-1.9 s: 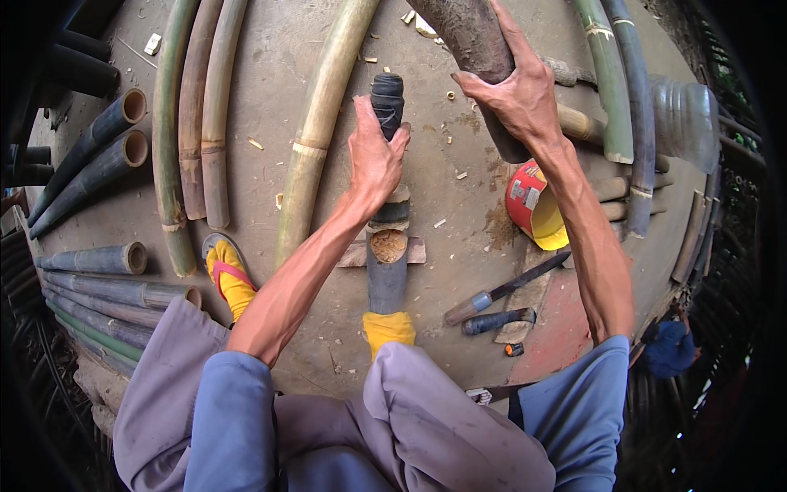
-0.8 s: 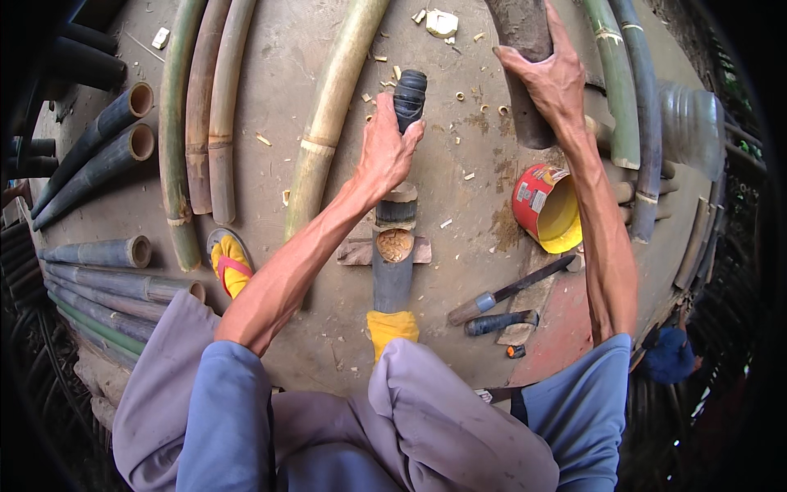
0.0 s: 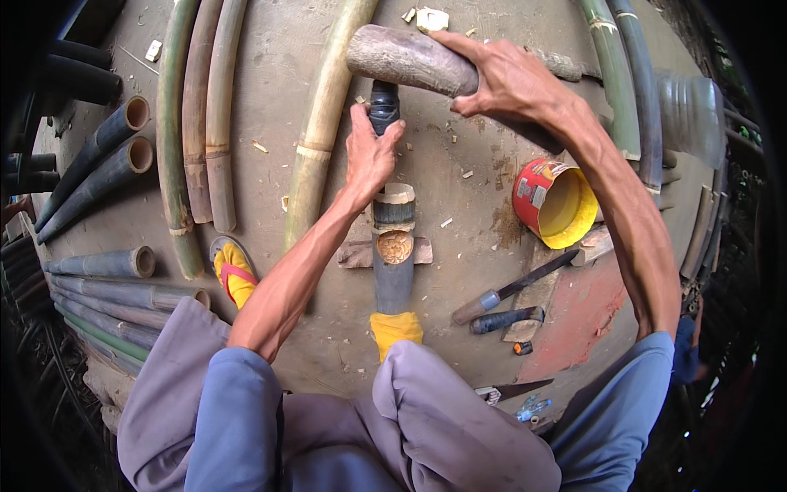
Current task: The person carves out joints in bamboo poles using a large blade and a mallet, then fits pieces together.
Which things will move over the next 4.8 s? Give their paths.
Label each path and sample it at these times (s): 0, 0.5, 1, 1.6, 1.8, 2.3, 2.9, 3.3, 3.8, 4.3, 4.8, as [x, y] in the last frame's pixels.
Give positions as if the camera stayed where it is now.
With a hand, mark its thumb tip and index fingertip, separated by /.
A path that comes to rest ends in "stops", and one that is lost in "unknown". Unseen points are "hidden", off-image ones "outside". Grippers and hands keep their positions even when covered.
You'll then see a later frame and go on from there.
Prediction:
wooden log mallet: [443, 71] [509, 52] [481, 29] [443, 82] [496, 67] [534, 60] [515, 74] [432, 51] [477, 98] [461, 127] [461, 127]
chisel with black wrapped handle: [385, 113] [374, 104] [392, 107] [401, 132] [397, 127] [432, 118] [350, 124] [336, 135] [260, 133] [519, 382] [483, 351]
left hand: [402, 123]/[377, 116] [399, 115]/[376, 107] [413, 129]/[387, 106] [414, 154]/[396, 133] [412, 144]/[391, 125] [447, 143]/[436, 121] [395, 116]/[367, 115] [405, 111]/[389, 112] [339, 78]/[324, 75] [467, 358]/[513, 359] [294, 221]/[263, 195]
right hand: [462, 97]/[444, 33] [482, 65]/[511, 18] [462, 50]/outside [458, 112]/[449, 41] [485, 91]/[502, 27] [497, 64]/[534, 9] [500, 95]/[523, 30] [458, 82]/[428, 5] [464, 127]/[494, 68] [519, 318]/[512, 310] [485, 329]/[488, 334]

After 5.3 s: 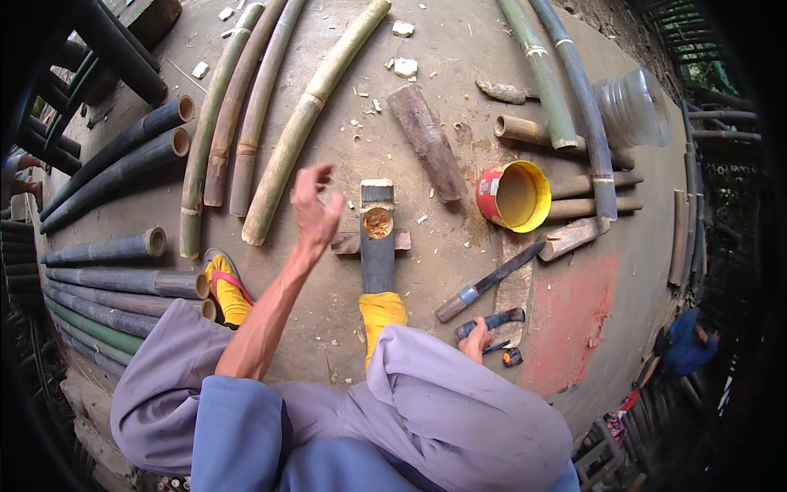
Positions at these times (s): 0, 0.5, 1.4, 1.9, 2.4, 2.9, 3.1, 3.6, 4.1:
short curved knife with dark handle: [489, 322] [400, 262] [410, 228] [398, 215] [415, 220] [365, 264] [343, 240] [335, 232] [326, 202]
left hand: [335, 194]/[335, 173] [415, 255]/[406, 269] [413, 230]/[421, 238] [405, 224]/[418, 223] [427, 256]/[433, 245] [358, 320]/[351, 303] [325, 288]/[317, 273] [317, 281]/[312, 264] [301, 248]/[301, 230]
right hand: [475, 316]/[492, 321] [407, 293]/[411, 257] [429, 262]/[421, 229] [435, 240]/[418, 212] [432, 251]/[430, 233] [364, 294]/[351, 285] [340, 272]/[322, 260] [335, 268]/[319, 256] [330, 243]/[312, 215]

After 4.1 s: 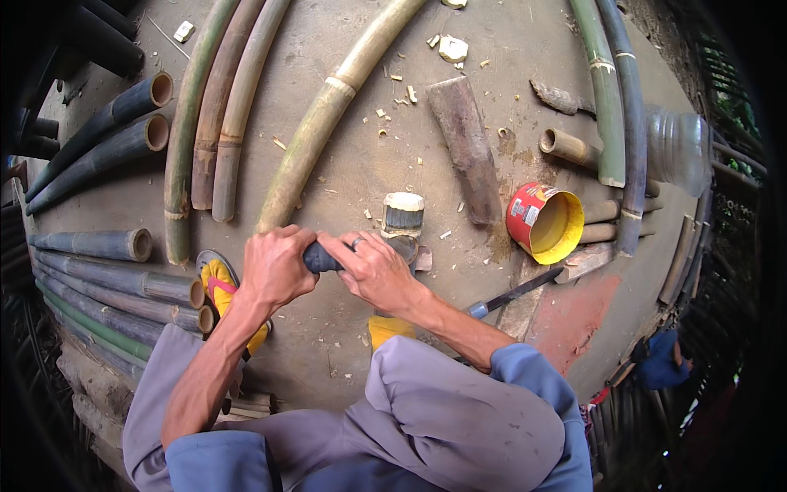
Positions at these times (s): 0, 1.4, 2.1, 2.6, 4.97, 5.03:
short curved knife with dark handle: [350, 253] [498, 327] [495, 335] stops
thick pale green bamboo pole: [323, 109] [323, 109] [412, 142] [540, 161] [551, 405] [554, 398]
left hand: [310, 270]/[309, 249] [337, 243]/[322, 203] [395, 241]/[383, 216] [624, 292]/[613, 165] [529, 377]/[550, 358] [536, 371]/[557, 350]
right hand: [345, 269]/[324, 238] [488, 326]/[490, 321] [405, 319]/[398, 285] [422, 284]/[447, 251] unknown

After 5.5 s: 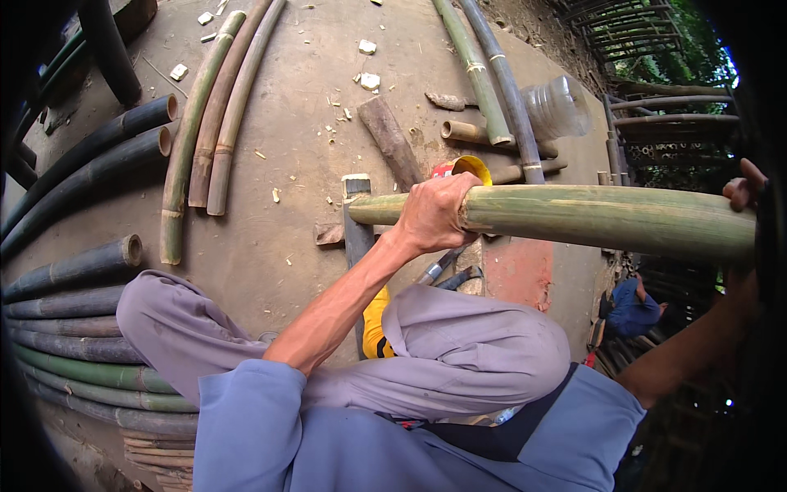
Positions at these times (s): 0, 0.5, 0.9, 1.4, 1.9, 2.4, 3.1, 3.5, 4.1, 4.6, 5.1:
wooden log mallet: [390, 141] [390, 141] [390, 141] [467, 156] [743, 338] [731, 326] [718, 315] [715, 320] [577, 305] [465, 321] [470, 318]
thick pale green bamboo pole: [504, 210] [496, 209] [498, 213] [508, 215] [530, 200] [523, 199] [511, 203] [511, 199] [510, 189] [503, 182] [505, 194]
left hand: [473, 227]/[477, 192] [468, 228]/[476, 189] [490, 218]/[489, 181] [496, 218]/[493, 186] [491, 219]/[498, 181] [492, 220]/[498, 180] [493, 216]/[496, 179] [493, 216]/[496, 178] [480, 209]/[483, 171] stops

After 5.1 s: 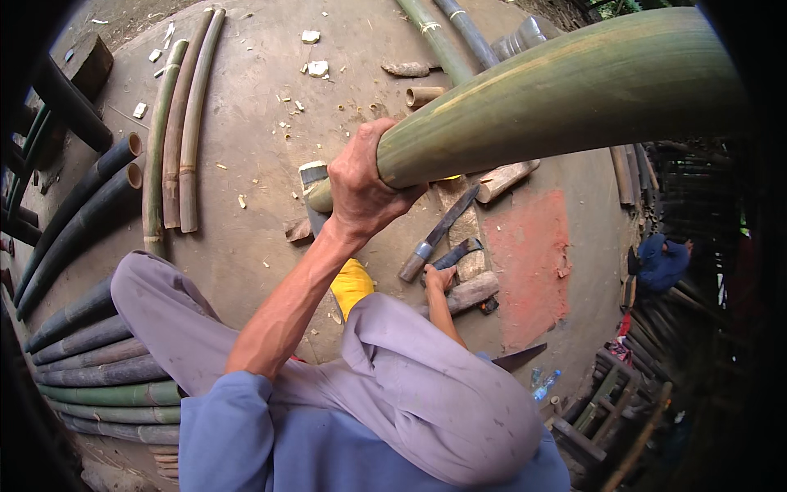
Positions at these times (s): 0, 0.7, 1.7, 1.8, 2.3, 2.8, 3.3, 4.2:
short curved knife with dark handle: [453, 257] [371, 258] [448, 263] [457, 259] [447, 262] stops
thick pale green bamboo pole: [437, 139] [427, 145] [431, 142] [433, 143] [430, 147] [426, 144] [435, 137] [406, 168]
long machete: [440, 230] [440, 230] [440, 230] [440, 230] [436, 233] [378, 275] [442, 234] [433, 236]
left hand: [417, 170]/[396, 122] [419, 174]/[398, 125] [420, 174]/[399, 124] [420, 174]/[398, 123] [426, 172]/[402, 126] [425, 171]/[399, 124] [422, 168]/[398, 121] [382, 192]/[368, 162]
right hand: [427, 267]/[458, 267] [367, 234]/[366, 233] [445, 260]/[463, 264] [442, 257]/[463, 262] [410, 254]/[427, 254] [411, 296]/[417, 281] [415, 277]/[438, 267] [370, 180]/[382, 135]

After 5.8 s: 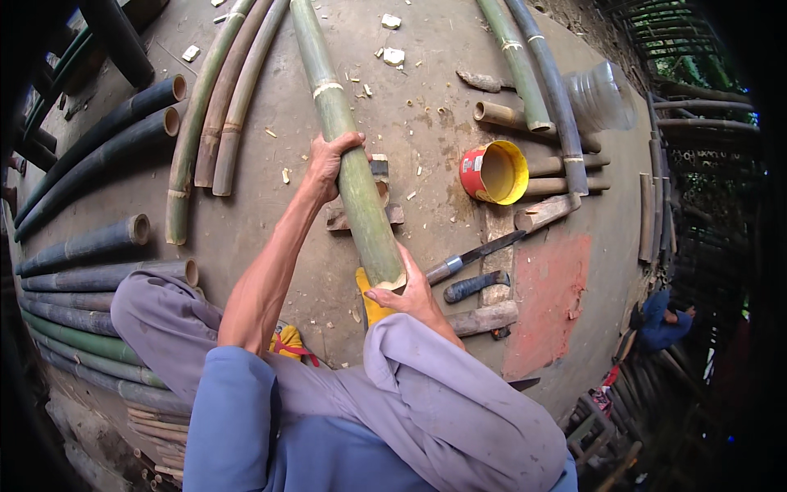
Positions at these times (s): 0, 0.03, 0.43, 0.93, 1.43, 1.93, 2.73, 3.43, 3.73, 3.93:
wooden log mallet: [480, 320] [480, 320] [480, 320] [480, 320] [480, 320] [480, 320] [471, 325] [523, 289] [490, 224] [463, 164]
chisel with black wrapped handle: hidden hidden hidden [445, 340] [445, 340] [450, 346] [422, 175] [350, 172] [349, 180] [360, 183]
thick pale green bamboo pole: [342, 138] [339, 139] [281, 108] stops
left hand: [359, 134]/[354, 136] [358, 137]/[350, 137] [307, 142]/[296, 123] [372, 223]/[361, 201] [372, 214]/[355, 205] [376, 218]/[358, 207] [432, 196]/[425, 172] [373, 165]/[351, 155] [376, 171]/[363, 165] [381, 182]/[369, 170]
right hand: [371, 294]/[388, 242] [371, 297]/[385, 248] [412, 311]/[418, 295] [456, 338]/[465, 334] [453, 353]/[464, 353] [435, 348]/[440, 348] [463, 322]/[477, 337] [508, 310]/[526, 285] [475, 271]/[520, 206] [448, 248]/[506, 150]

